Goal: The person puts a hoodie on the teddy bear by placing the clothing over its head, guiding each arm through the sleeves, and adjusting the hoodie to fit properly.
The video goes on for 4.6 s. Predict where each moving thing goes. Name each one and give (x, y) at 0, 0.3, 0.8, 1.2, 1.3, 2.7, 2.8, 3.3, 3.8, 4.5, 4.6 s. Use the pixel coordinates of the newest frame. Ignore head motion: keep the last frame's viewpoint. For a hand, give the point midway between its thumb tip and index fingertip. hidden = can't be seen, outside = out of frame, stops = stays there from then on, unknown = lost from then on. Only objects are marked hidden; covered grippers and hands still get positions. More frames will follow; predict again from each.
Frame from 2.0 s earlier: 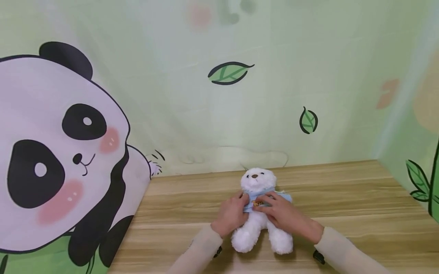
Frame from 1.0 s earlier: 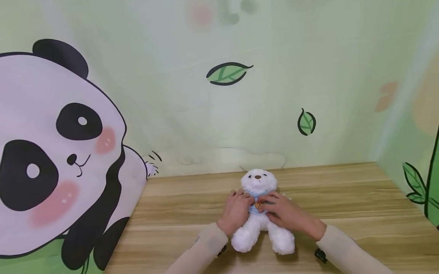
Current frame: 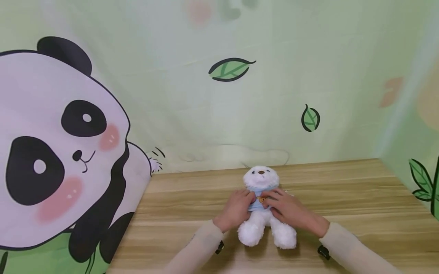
left hand: (245, 201) (241, 196) (235, 193) (239, 193) (239, 192) (234, 192) stops
right hand: (261, 203) (260, 199) (256, 197) (252, 199) (252, 198) (247, 198) (248, 198) (249, 197) (280, 179) (279, 190) (278, 190)

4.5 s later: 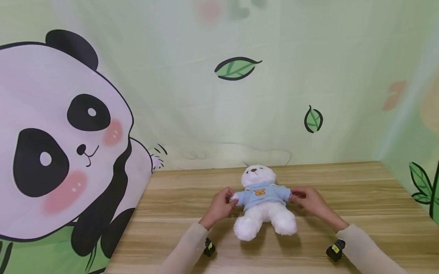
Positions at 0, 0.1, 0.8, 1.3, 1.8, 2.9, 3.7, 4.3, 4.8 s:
left hand: (233, 194) (233, 193) (234, 193) (234, 194) (228, 188) (233, 195) (228, 187) (228, 186) (246, 201)
right hand: (281, 190) (279, 190) (280, 189) (279, 191) (285, 186) (279, 192) (284, 185) (283, 183) (268, 200)

